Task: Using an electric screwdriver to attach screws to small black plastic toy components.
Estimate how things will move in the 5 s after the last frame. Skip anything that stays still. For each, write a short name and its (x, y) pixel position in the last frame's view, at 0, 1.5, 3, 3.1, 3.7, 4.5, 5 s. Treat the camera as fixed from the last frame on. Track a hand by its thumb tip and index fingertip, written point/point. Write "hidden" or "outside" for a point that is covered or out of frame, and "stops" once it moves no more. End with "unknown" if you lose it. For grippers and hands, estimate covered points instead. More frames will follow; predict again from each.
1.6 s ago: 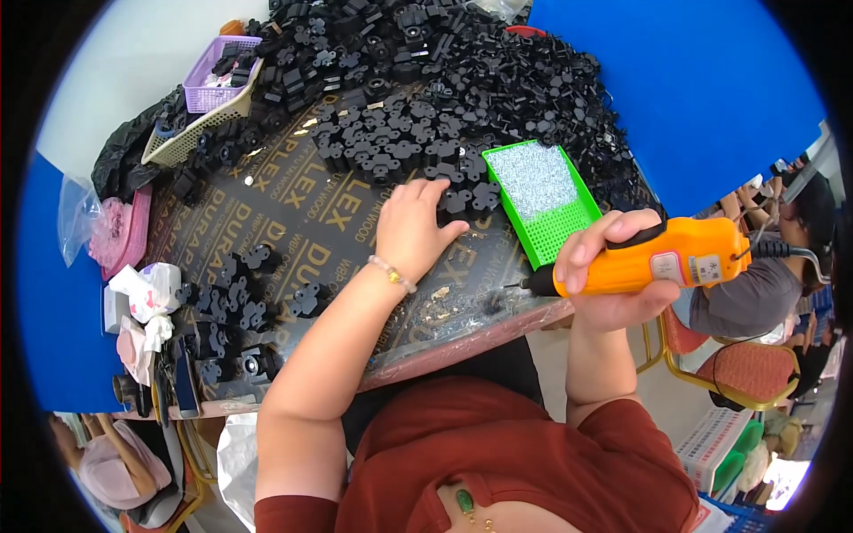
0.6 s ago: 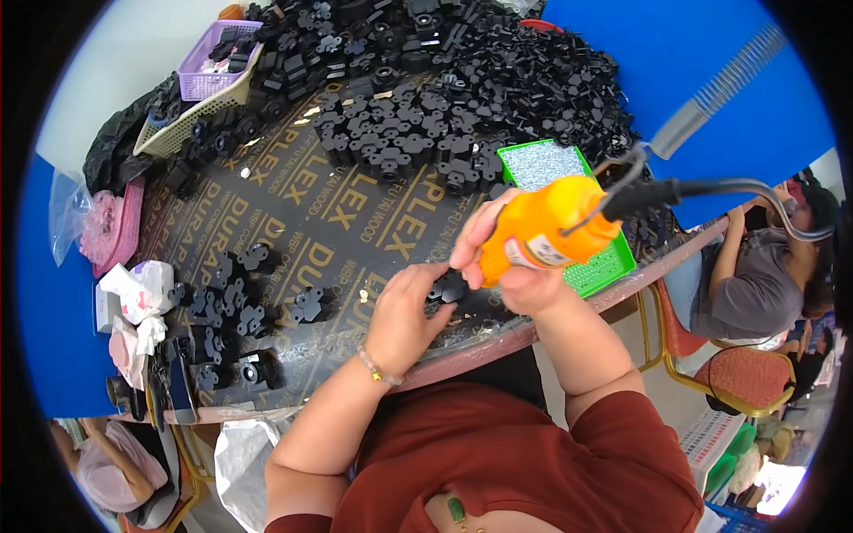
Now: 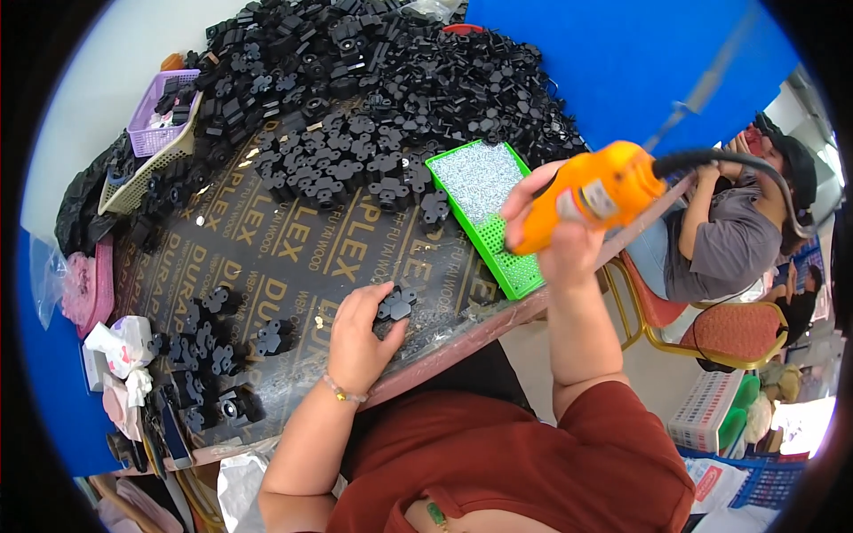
orange electric screwdriver: (586, 197) (402, 262) (616, 239) (614, 236) (615, 226) (617, 236) (623, 241)
black plastic toy component: (396, 305) (389, 317) hidden hidden hidden (269, 334) (269, 334)
left hand: (400, 322)/(390, 286) (414, 317)/(398, 291) (308, 120)/(288, 121) (301, 117)/(285, 118) (277, 85)/(274, 81) (307, 170)/(302, 136) (309, 209)/(287, 165)
right hand: (559, 221)/(527, 183) (378, 328)/(358, 271) (636, 276)/(580, 220) (631, 275)/(575, 217) (633, 264)/(582, 206) (635, 275)/(583, 215) (641, 281)/(587, 222)

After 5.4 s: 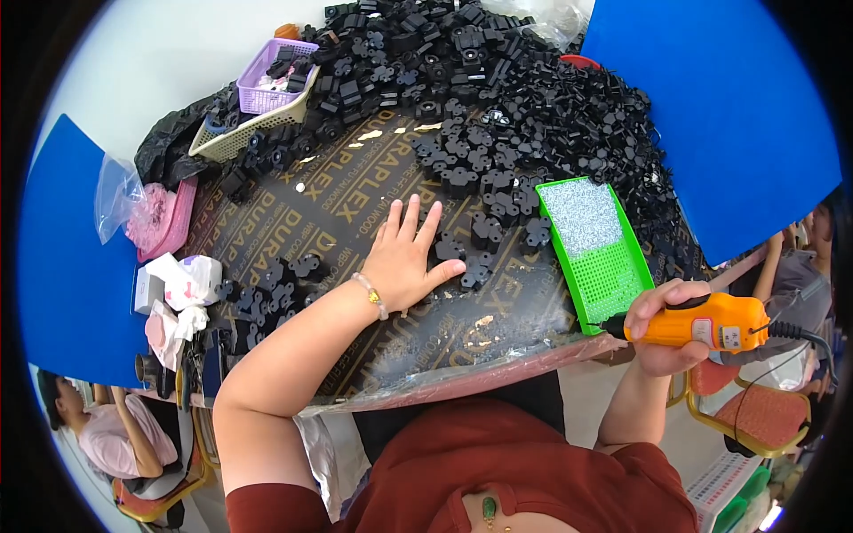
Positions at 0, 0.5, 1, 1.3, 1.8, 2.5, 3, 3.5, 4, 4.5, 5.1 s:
orange electric screwdriver: (700, 322) (706, 330) (700, 317) (709, 322) (720, 327) (719, 296) (717, 293) (711, 300) (713, 303) (713, 303) (713, 322)
black plastic toy component: hidden (388, 217) (462, 299) (506, 334) (446, 117) (462, 82) hidden hidden hidden hidden hidden
left hand: (453, 260)/(427, 202) (379, 224)/(388, 195) (441, 296)/(463, 271) (492, 320)/(509, 307) (457, 126)/(454, 109) (465, 92)/(454, 74) (456, 128)/(454, 109) (458, 182)/(458, 146) (378, 132)/(375, 111) (408, 192)/(428, 145) (403, 224)/(426, 187)
right hand: (706, 361)/(673, 293) (715, 368)/(683, 298) (711, 354)/(678, 285) (712, 356)/(683, 290) (717, 352)/(695, 296) (719, 323)/(696, 272) (718, 319)/(697, 267) (710, 328)/(691, 273) (714, 331)/(695, 276) (715, 333)/(695, 274) (718, 356)/(695, 287)

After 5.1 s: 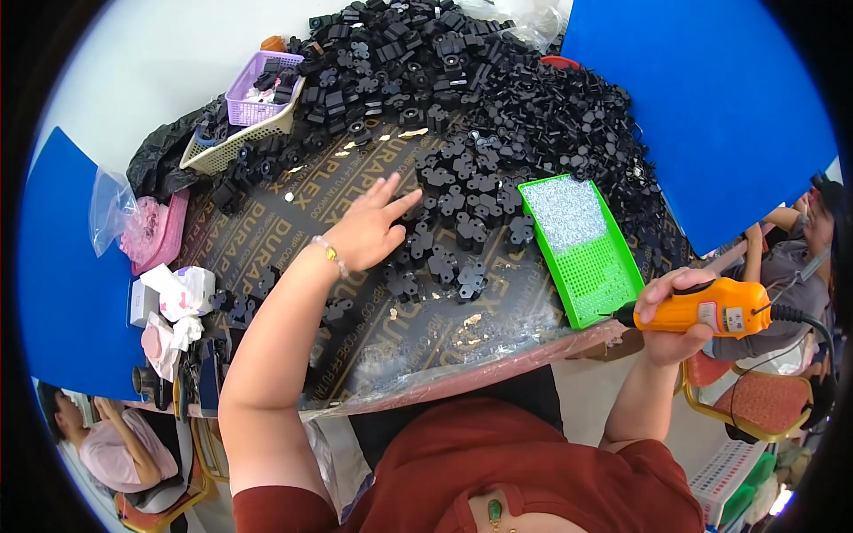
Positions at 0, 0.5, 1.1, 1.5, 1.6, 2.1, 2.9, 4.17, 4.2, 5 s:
orange electric screwdriver: (701, 308) (706, 280) (675, 254) (688, 259) (704, 276) (562, 299) (496, 273) (615, 314) (597, 314) (477, 316)
black plastic toy component: hidden hidden (422, 319) (440, 334) (442, 338) (448, 333) (444, 340) (449, 338) (449, 336) (439, 350)
left hand: (394, 227)/(416, 191) (422, 311)/(439, 259) (416, 342)/(425, 307) (447, 354)/(436, 318) (450, 355)/(438, 320) (453, 354)/(444, 318) (453, 355)/(442, 321) (455, 356)/(443, 320) (456, 356)/(445, 319) (461, 354)/(452, 330)
right hand: (709, 341)/(681, 276) (703, 299)/(685, 250) (668, 260)/(654, 229) (689, 272)/(670, 232) (712, 301)/(680, 243) (576, 353)/(508, 276) (448, 321)/(446, 294) (647, 370)/(565, 287) (628, 370)/(542, 290) (459, 374)/(424, 316)

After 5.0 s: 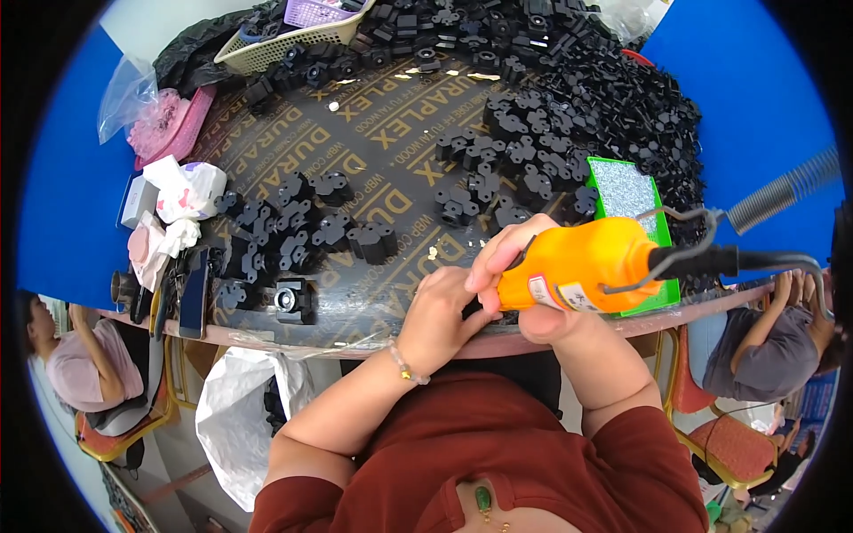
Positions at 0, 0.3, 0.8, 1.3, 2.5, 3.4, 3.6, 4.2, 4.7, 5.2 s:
orange electric screwdriver: (576, 268) (560, 269) (714, 295) (720, 278) (722, 320) (634, 262) (649, 257) (704, 257) (718, 267) (663, 286)
black plastic toy component: (473, 305) (476, 307) (354, 264) (340, 258) stops
black plastic toy component: (456, 205) (456, 205) (456, 205) (458, 229) (505, 292) (508, 293) (515, 292) (505, 293) (506, 294) (499, 296)
left hand: (492, 315)/(490, 286) (492, 315)/(489, 287) (365, 276)/(341, 246) (447, 254)/(449, 215) (503, 313)/(506, 271) stops
right hand: (551, 332)/(501, 257) (509, 321)/(496, 245) (737, 348)/(697, 260) (713, 290)/(701, 245) (722, 378)/(690, 280) (599, 297)/(574, 244) (647, 288)/(592, 238) (700, 269)/(680, 227) (719, 285)/(699, 235) (667, 347)/(592, 254)

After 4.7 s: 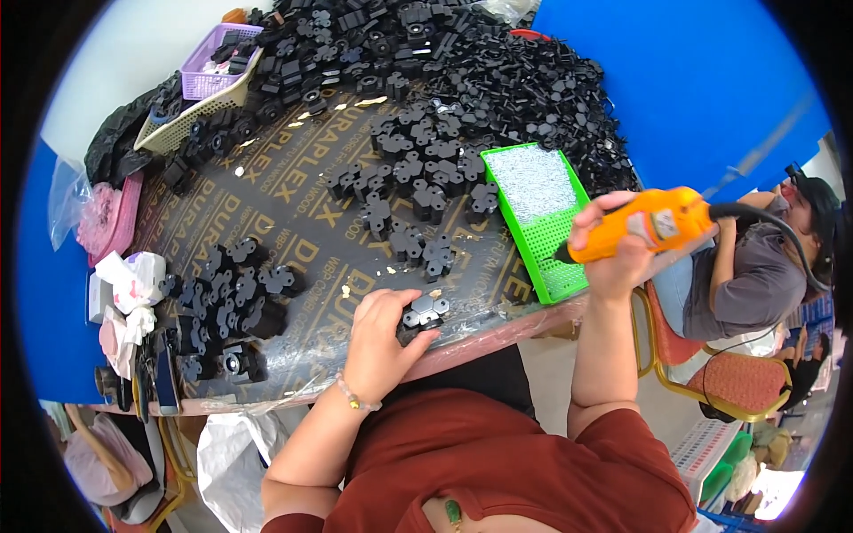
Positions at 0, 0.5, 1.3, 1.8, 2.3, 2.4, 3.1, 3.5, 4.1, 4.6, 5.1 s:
orange electric screwdriver: (637, 227) (529, 284) (447, 270) (647, 275) (671, 259) (664, 237) (628, 226) (676, 259) (541, 269) (501, 244) (495, 249)
black plastic toy component: (424, 313) (417, 317) (426, 322) (272, 284) hidden hidden hidden hidden hidden hidden hidden
black plastic toy component: (343, 180) (343, 180) (343, 180) (343, 180) (363, 171) (334, 178) (371, 269) (371, 276) (402, 311) stops
left hand: (431, 334)/(417, 296) (432, 334)/(418, 296) (437, 335)/(422, 307) (300, 296)/(263, 264) (368, 180)/(360, 163) (339, 186)/(330, 171) (367, 286)/(364, 254) (330, 276)/(316, 242) (412, 329)/(401, 287) (412, 326)/(395, 293) (413, 327)/(395, 293)
right hand: (639, 246)/(608, 198) (541, 352)/(449, 268) (427, 323)/(400, 269) (682, 322)/(617, 241) (682, 288)/(643, 222) (674, 257)/(639, 207) (628, 244)/(591, 204) (697, 298)/(649, 223) (563, 327)/(477, 238) (495, 306)/(433, 233) (474, 308)/(422, 240)

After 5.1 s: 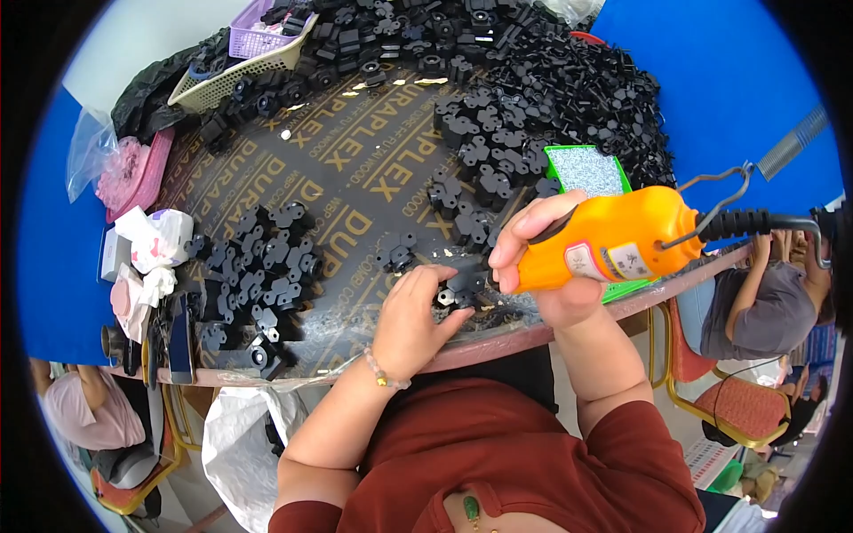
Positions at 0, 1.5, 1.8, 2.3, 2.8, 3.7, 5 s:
orange electric screwdriver: (602, 243) (688, 250) (721, 276) (586, 264) (530, 270) (711, 256) (638, 278)
black plastic toy component: (396, 251) (396, 251) (396, 251) (396, 251) (396, 251) (396, 251) (455, 303)
left hand: (464, 312)/(452, 276) (461, 315)/(454, 275) (465, 317)/(455, 275) (468, 315)/(462, 276) (474, 314)/(463, 285) (333, 312)/(294, 261) (459, 325)/(453, 283)
right hand: (589, 295)/(520, 224) (685, 265)/(661, 221) (725, 304)/(694, 237) (579, 328)/(499, 242) (505, 331)/(461, 258) (715, 277)/(688, 223) (637, 344)/(553, 249)

